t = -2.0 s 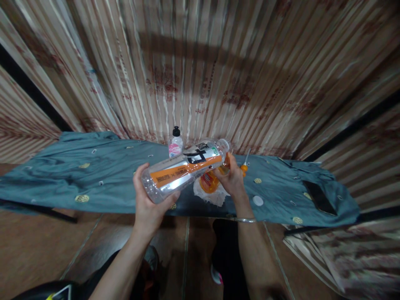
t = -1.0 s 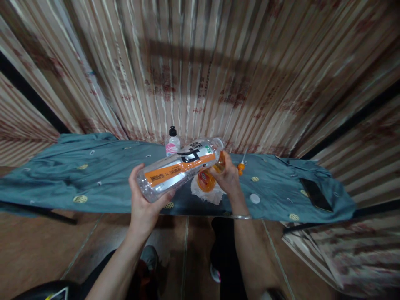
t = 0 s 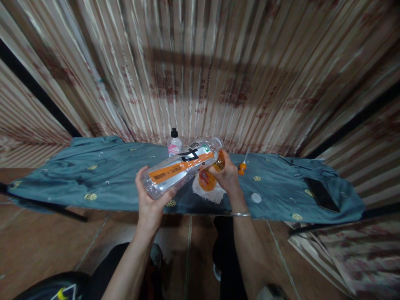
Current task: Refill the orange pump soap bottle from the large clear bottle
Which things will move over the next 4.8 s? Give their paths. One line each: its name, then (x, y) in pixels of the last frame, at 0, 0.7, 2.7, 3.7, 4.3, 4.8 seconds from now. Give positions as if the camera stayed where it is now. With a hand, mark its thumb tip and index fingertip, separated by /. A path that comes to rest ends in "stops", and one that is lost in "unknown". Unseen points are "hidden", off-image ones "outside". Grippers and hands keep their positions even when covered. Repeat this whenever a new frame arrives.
left hand: (176, 189)/(147, 169) (179, 191)/(146, 170) (181, 190)/(163, 176) (180, 198)/(161, 176) (179, 196)/(154, 175) unknown

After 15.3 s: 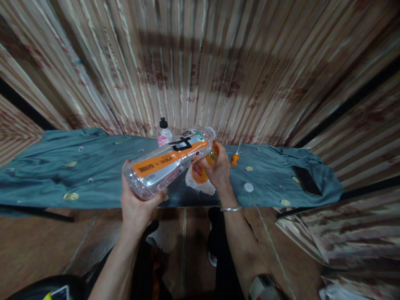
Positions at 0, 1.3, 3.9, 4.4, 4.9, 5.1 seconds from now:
large clear bottle with orange and silver label: (169, 162) (169, 162) (164, 172) (161, 173) (162, 170) (162, 168)
left hand: (167, 186)/(131, 160) (168, 186)/(144, 162) (156, 184)/(134, 171) (157, 187)/(142, 180) unknown

